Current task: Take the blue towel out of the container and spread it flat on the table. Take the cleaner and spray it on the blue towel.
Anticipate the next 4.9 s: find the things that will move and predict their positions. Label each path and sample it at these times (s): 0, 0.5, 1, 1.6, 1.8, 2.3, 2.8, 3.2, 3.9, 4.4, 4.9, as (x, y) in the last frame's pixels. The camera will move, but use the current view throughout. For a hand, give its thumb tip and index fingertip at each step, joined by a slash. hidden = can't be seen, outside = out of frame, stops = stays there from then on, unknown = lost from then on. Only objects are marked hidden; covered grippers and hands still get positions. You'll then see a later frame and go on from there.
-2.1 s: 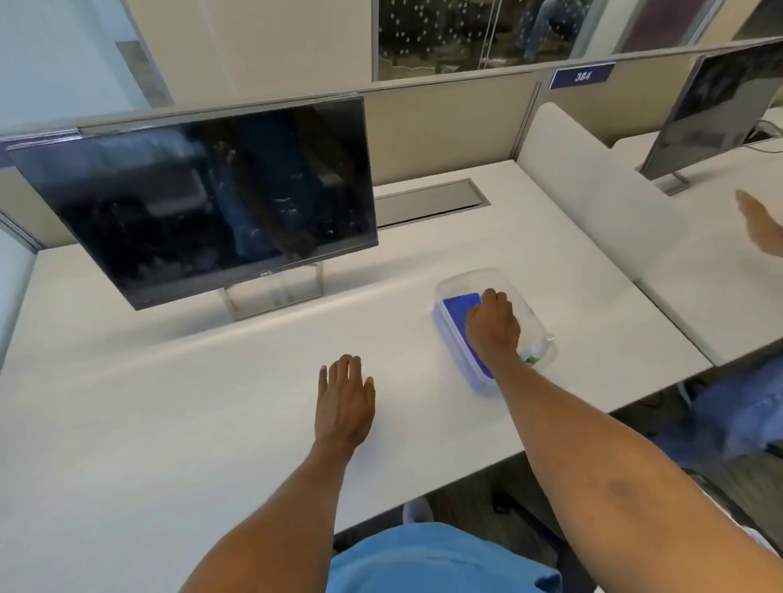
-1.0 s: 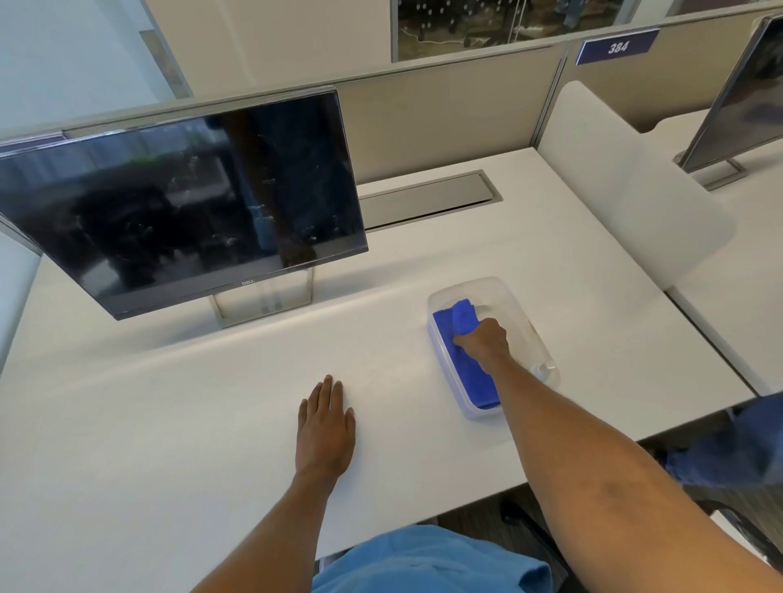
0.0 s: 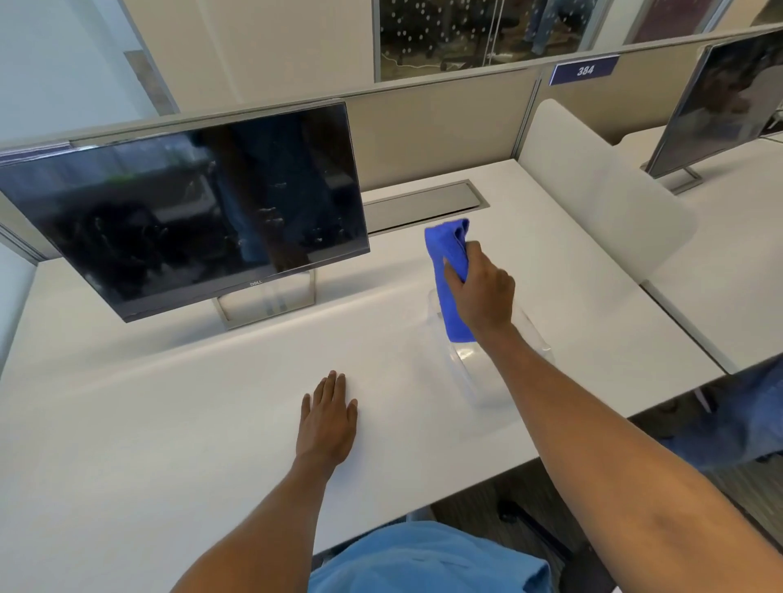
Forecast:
blue towel: (449, 276) (350, 384) (315, 413) (315, 406) (317, 401) (319, 388) stops
small white spray bottle: (536, 362) (536, 362) (536, 362) (536, 362) (536, 362) (536, 362) hidden hidden (520, 335) (462, 301) (368, 355)
small clear bottle cap: (546, 350) (546, 350) (546, 350) (546, 350) (546, 350) (546, 350) hidden hidden (522, 326) (463, 292) (362, 347)
left hand: (347, 399)/(335, 374) (298, 419)/(288, 396) (290, 432)/(273, 401) (321, 433)/(303, 393) (319, 425)/(304, 389) (346, 398)/(334, 369) (357, 402)/(343, 372) (356, 402)/(344, 372) (356, 401)/(344, 372) (351, 395)/(345, 368) (344, 399)/(338, 370)
right hand: (447, 260)/(463, 265) (348, 362)/(349, 353) (320, 393)/(330, 362) (334, 406)/(324, 376) (334, 400)/(325, 371) (394, 355)/(396, 335) (516, 349)/(529, 333) (521, 359)/(533, 343) (510, 342)/(524, 339) (447, 307)/(459, 301) (356, 364)/(364, 349)

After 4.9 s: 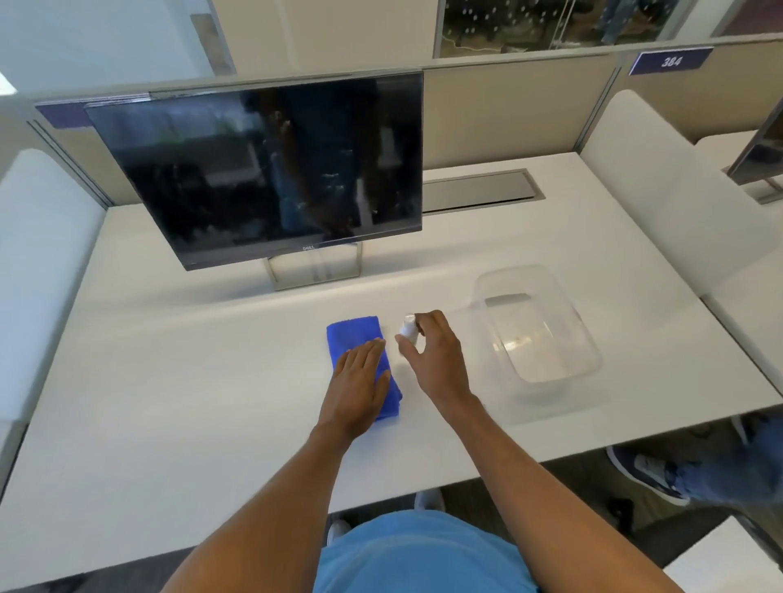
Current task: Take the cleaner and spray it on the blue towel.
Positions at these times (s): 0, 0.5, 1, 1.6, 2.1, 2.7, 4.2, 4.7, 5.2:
small white spray bottle: (409, 331) (371, 350) (372, 359) (375, 356) (375, 353) (381, 352) (380, 353) (364, 341) (362, 339)
small clear bottle cap: (410, 320) (370, 337) (376, 335) (423, 319) (433, 321) stops
left hand: (384, 369)/(380, 341) (375, 367)/(377, 351) (384, 366)/(383, 356) (387, 365)/(380, 355) (388, 363)/(379, 356) (388, 368)/(382, 361) (310, 405)/(302, 378) (314, 407)/(303, 381) (316, 408)/(304, 382)
right hand: (401, 336)/(411, 323) (366, 350)/(371, 341) (373, 339)/(370, 333) (419, 324)/(421, 312) (433, 328)/(434, 312) (376, 357)/(387, 325) (375, 360)/(375, 328) (360, 346)/(363, 325) (358, 344)/(362, 328)

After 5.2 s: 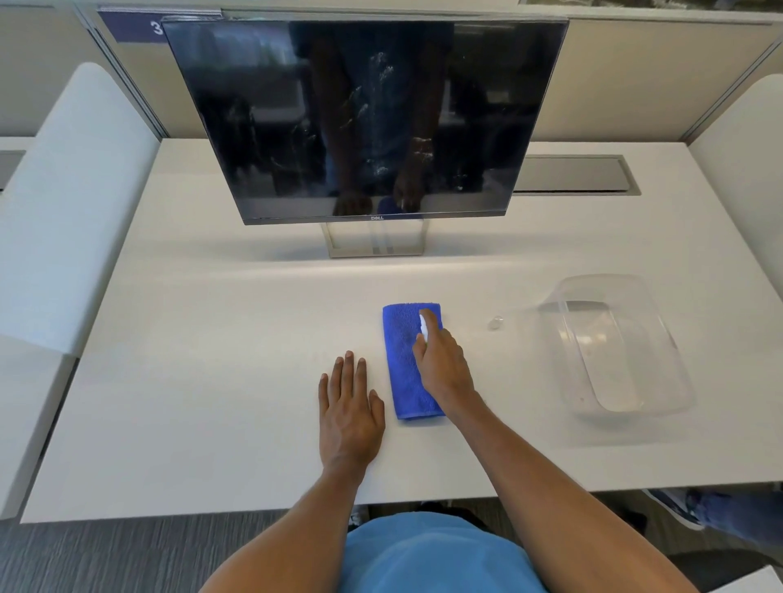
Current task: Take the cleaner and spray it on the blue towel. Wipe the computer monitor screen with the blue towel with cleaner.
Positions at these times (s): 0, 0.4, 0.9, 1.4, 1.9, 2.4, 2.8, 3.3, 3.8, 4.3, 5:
blue towel: (410, 361) (410, 361) (410, 361) (410, 361) (410, 361) (410, 361) (410, 361) (410, 361) (410, 361) (410, 361) (420, 325)
small white spray bottle: (425, 329) (426, 332) (431, 368) (434, 370) (449, 362) (490, 354) (513, 353) stops
left hand: (367, 392)/(355, 362) (368, 391)/(355, 361) (367, 392)/(355, 361) (368, 392)/(355, 361) (368, 392)/(355, 361) (367, 393)/(354, 362) (368, 394)/(355, 362) (369, 393)/(356, 362) (366, 392)/(354, 358) (375, 389)/(377, 354) (356, 337)/(358, 299)
right hand: (421, 335)/(425, 316) (424, 340)/(429, 316) (430, 376)/(438, 350) (431, 379)/(440, 354) (444, 374)/(457, 337) (475, 362)/(502, 336) (502, 358)/(519, 347) (502, 368)/(534, 351) (443, 367)/(456, 350) (410, 355)/(428, 347) (424, 311)/(427, 301)

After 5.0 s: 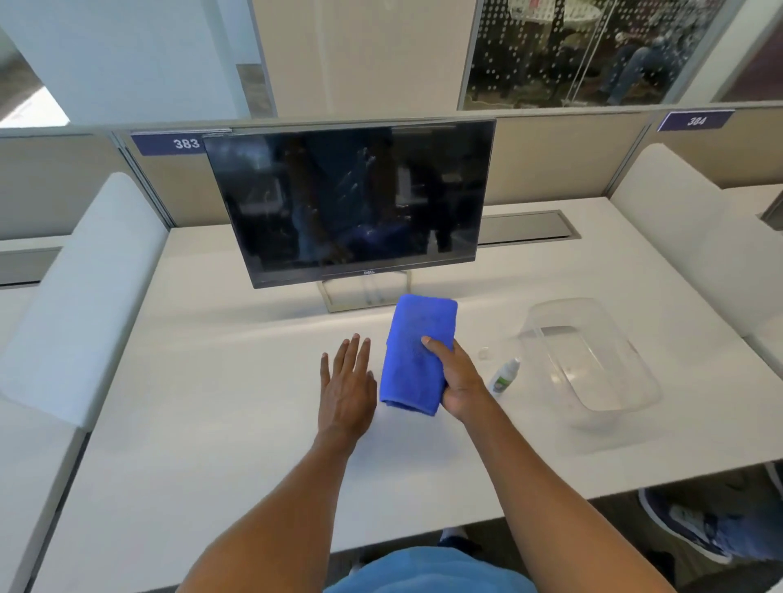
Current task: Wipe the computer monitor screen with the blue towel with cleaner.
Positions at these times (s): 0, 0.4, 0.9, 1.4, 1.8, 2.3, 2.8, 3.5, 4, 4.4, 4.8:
blue towel: (418, 353) (464, 249) (497, 112) (464, 144) (462, 161) (438, 188) (447, 210) (450, 197) (447, 259) (467, 218) (481, 145)
left hand: (362, 372)/(361, 338) (373, 211)/(368, 173) (368, 121)/(357, 89) (349, 134)/(339, 121) (350, 133)/(341, 125) (350, 134)/(341, 125) (351, 136)/(341, 124) (354, 136)/(342, 119) stops
right hand: (421, 338)/(421, 332) (474, 232)/(477, 222) (497, 156)/(519, 109) (475, 168)/(487, 122) (453, 169)/(461, 127) (427, 203)/(407, 173) (453, 215)/(419, 205) (448, 206)/(419, 188) (458, 266)/(421, 269) (476, 223)/(439, 219) (483, 150)/(456, 125)

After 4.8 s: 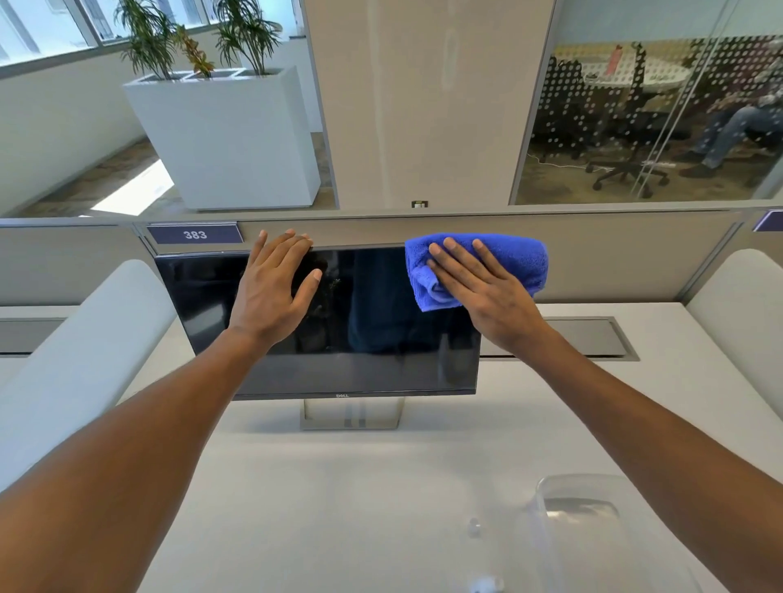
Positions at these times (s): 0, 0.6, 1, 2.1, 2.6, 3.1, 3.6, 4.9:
blue towel: (475, 270) (466, 387) (418, 340) (413, 290) (330, 327) (346, 379) (449, 295) (374, 319)
left hand: (314, 267)/(306, 240) (314, 268)/(307, 239) (312, 268)/(304, 240) (221, 274)/(221, 238) stops
right hand: (476, 278)/(437, 252) (468, 401)/(427, 387) (414, 351)/(379, 330) (399, 297)/(392, 252) (318, 340)/(287, 310) (353, 388)/(313, 370) (448, 304)/(458, 261) (373, 327)/(350, 289)

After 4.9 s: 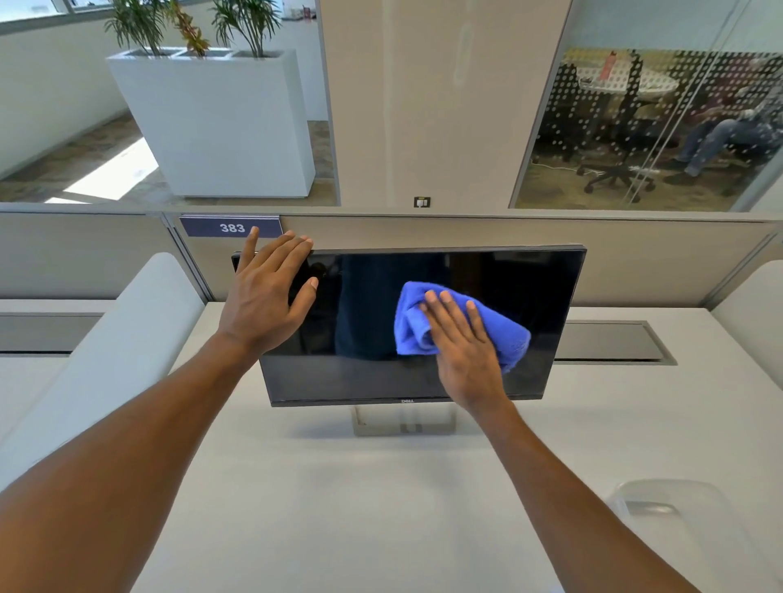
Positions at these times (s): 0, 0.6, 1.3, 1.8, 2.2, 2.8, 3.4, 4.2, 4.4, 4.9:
blue towel: (460, 325) (527, 372) (413, 337) (468, 341) (531, 363) (374, 386) (409, 305) (309, 320) (306, 356) (337, 378)
left hand: (312, 276)/(307, 240) (314, 277)/(307, 240) (308, 280)/(305, 240) (309, 282)/(307, 241) (310, 282)/(307, 241) (306, 282)/(305, 241) (275, 277)/(277, 235) (227, 286)/(246, 243) stops
right hand: (454, 333)/(440, 295) (507, 369)/(539, 353) (392, 354)/(386, 308) (460, 352)/(452, 307) (511, 363)/(543, 347) (368, 380)/(386, 371) (389, 325)/(414, 281) (291, 337)/(262, 300) (289, 380)/(258, 347) (333, 396)/(292, 375)

